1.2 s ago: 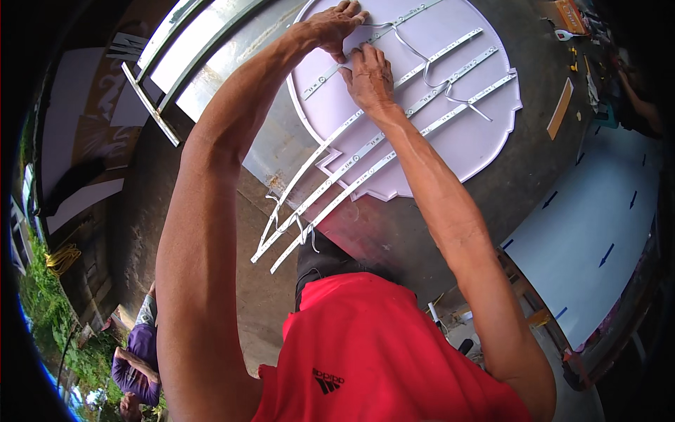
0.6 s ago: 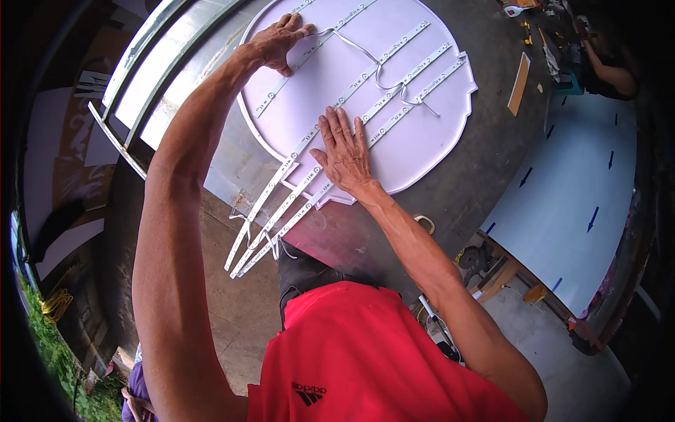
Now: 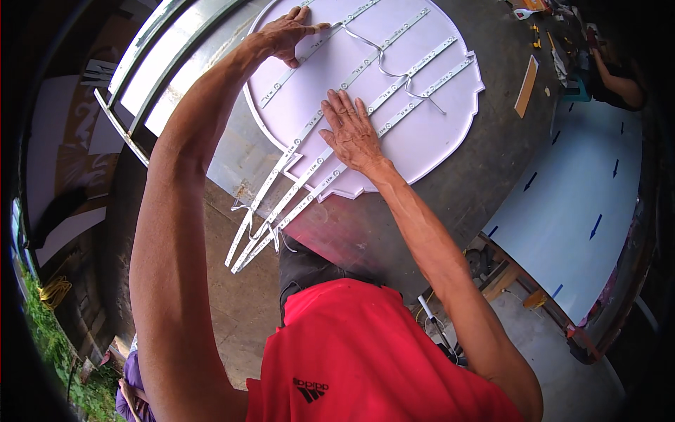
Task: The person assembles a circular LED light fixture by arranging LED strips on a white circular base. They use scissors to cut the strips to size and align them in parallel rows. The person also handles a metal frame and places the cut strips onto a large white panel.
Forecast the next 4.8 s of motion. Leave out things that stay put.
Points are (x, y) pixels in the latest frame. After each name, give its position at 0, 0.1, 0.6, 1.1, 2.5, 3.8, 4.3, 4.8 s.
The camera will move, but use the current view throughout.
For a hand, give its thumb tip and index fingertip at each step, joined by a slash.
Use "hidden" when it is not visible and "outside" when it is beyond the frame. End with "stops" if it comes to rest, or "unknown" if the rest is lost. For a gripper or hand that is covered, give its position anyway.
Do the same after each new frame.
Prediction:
long white LED strip: (325, 110) (323, 112) (315, 121) (315, 122) (308, 131) (301, 139) (314, 135) (312, 131)

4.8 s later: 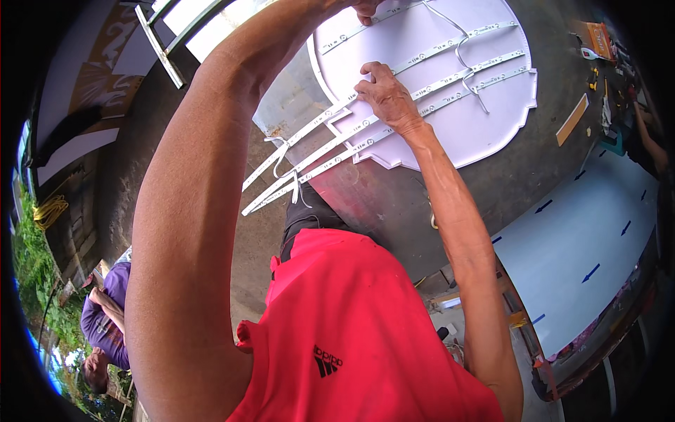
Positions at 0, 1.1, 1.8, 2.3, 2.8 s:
long white LED strip: (364, 91) (381, 76) (381, 75) (376, 77) (365, 84)
right hand: (362, 95)/(361, 88) (363, 99)/(362, 98) (357, 106)/(358, 85) (361, 106)/(358, 88) (368, 108)/(358, 88)

